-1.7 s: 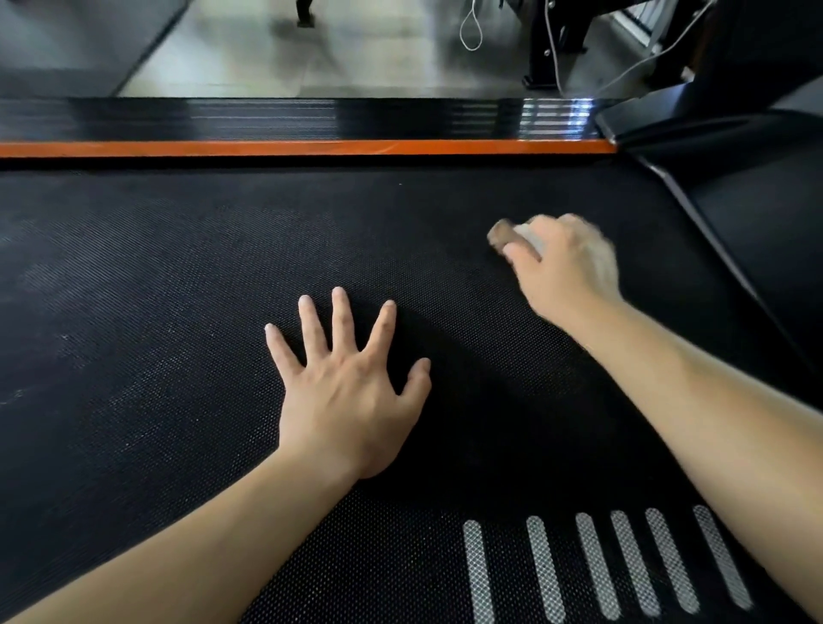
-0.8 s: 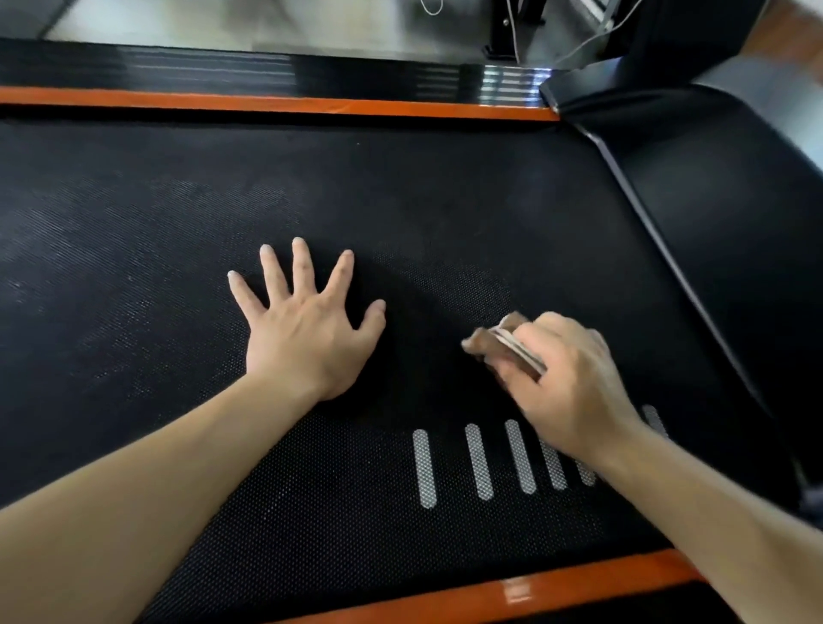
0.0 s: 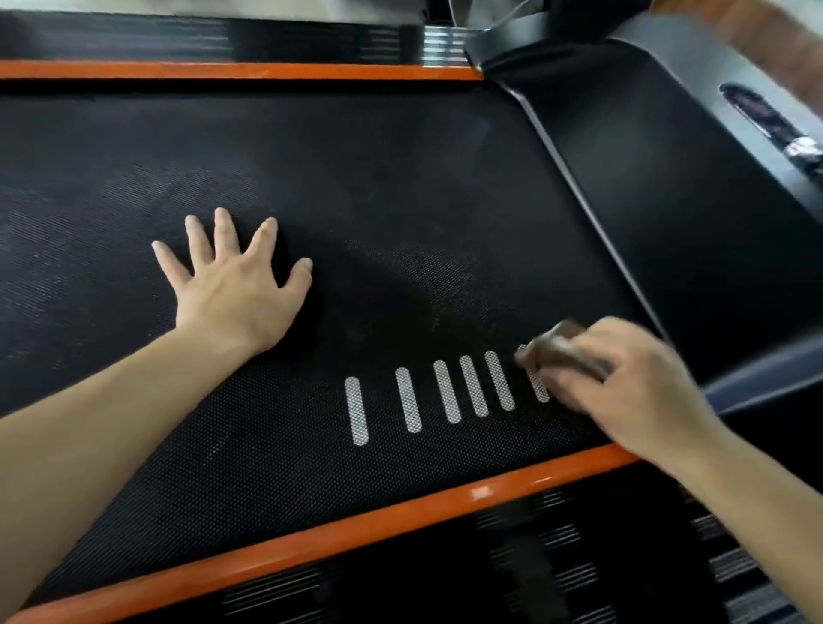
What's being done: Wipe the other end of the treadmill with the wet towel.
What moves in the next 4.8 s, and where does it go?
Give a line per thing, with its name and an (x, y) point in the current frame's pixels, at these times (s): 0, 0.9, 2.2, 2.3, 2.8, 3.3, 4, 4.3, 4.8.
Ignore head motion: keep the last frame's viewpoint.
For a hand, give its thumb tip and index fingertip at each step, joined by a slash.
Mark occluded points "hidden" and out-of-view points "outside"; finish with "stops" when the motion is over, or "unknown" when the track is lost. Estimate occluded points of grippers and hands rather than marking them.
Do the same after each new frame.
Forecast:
brown and white folded towel: (558, 352) (481, 261) (439, 127) (434, 130) (457, 93) (485, 93) (524, 182) (503, 128) (555, 254)
left hand: (303, 262)/(263, 223) (366, 247)/(321, 205) (367, 245)/(325, 200) (367, 243)/(324, 197) (369, 245)/(326, 197) (368, 245)/(324, 197) (367, 244)/(323, 199) (367, 246)/(324, 203) (366, 247)/(323, 207)
right hand: (543, 374)/(563, 376) (466, 271)/(479, 269) (430, 132)/(442, 138) (420, 138)/(432, 145) (448, 95)/(463, 103) (480, 92)/(496, 97) (523, 181)/(536, 180) (503, 124)/(509, 134) (546, 270)/(558, 273)

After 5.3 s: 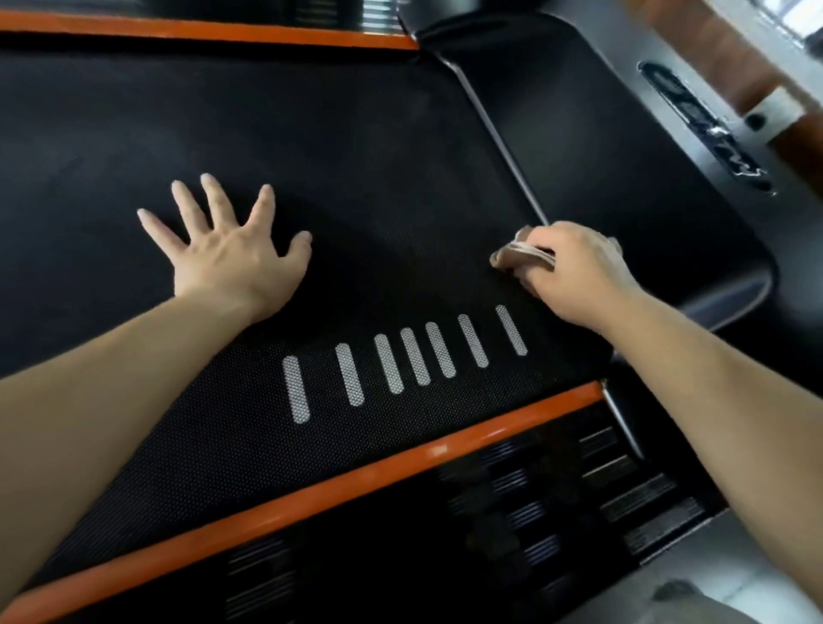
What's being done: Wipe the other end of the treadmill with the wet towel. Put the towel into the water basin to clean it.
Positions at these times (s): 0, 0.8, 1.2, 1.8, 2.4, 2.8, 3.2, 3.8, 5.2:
brown and white folded towel: (525, 255) (423, 389) (151, 480) (31, 462) outside outside hidden hidden hidden
left hand: (305, 236)/(261, 189) (207, 367)/(207, 294) (49, 409)/(67, 355) outside outside outside unknown
right hand: (513, 269)/(517, 265) (411, 399)/(424, 408) (132, 488)/(175, 502) (12, 477)/outside outside outside unknown

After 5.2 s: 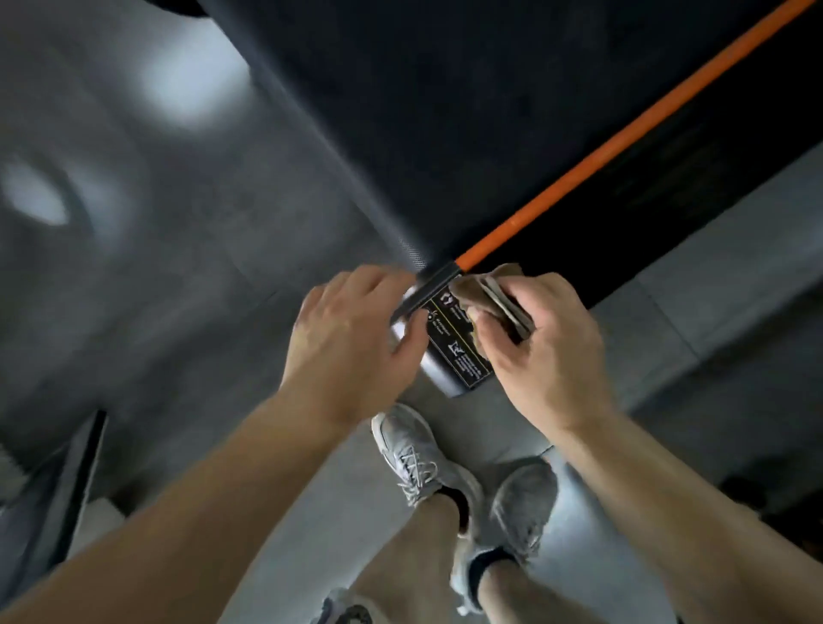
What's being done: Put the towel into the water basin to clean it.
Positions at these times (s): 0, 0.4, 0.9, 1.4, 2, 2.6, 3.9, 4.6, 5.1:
brown and white folded towel: (494, 301) (668, 476) outside outside outside outside outside outside outside
left hand: (412, 315)/(406, 287) (591, 460)/(576, 408) outside outside outside outside outside outside outside
right hand: (483, 307)/(488, 290) (649, 474)/(658, 452) outside outside outside outside outside outside outside

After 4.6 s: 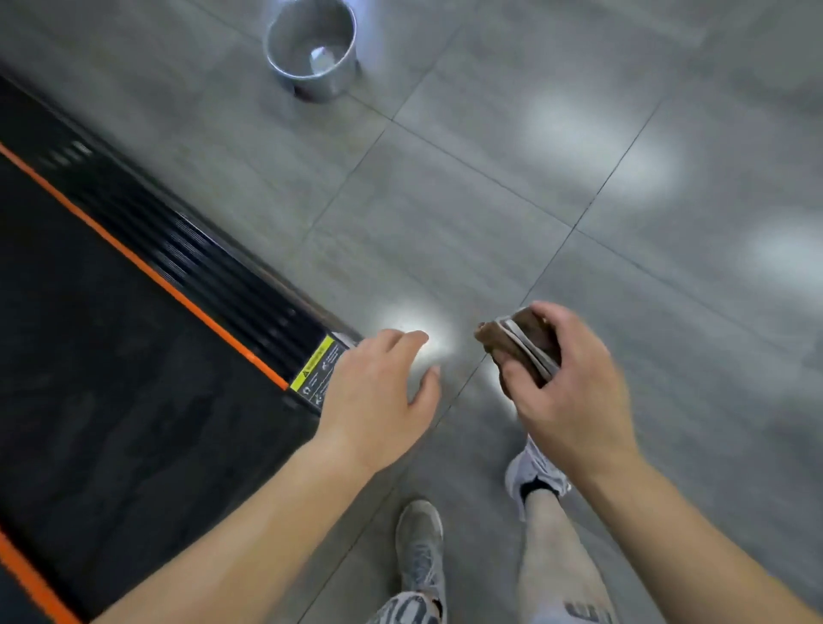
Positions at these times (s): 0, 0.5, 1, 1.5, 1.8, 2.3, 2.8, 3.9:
brown and white folded towel: (521, 345) (498, 65) outside outside outside outside outside outside
left hand: (431, 368)/(420, 346) (443, 101)/(425, 104) outside/(335, 4) outside outside outside outside outside/(323, 1)
right hand: (500, 361)/(523, 317) (491, 87)/(492, 43) outside outside outside outside outside outside

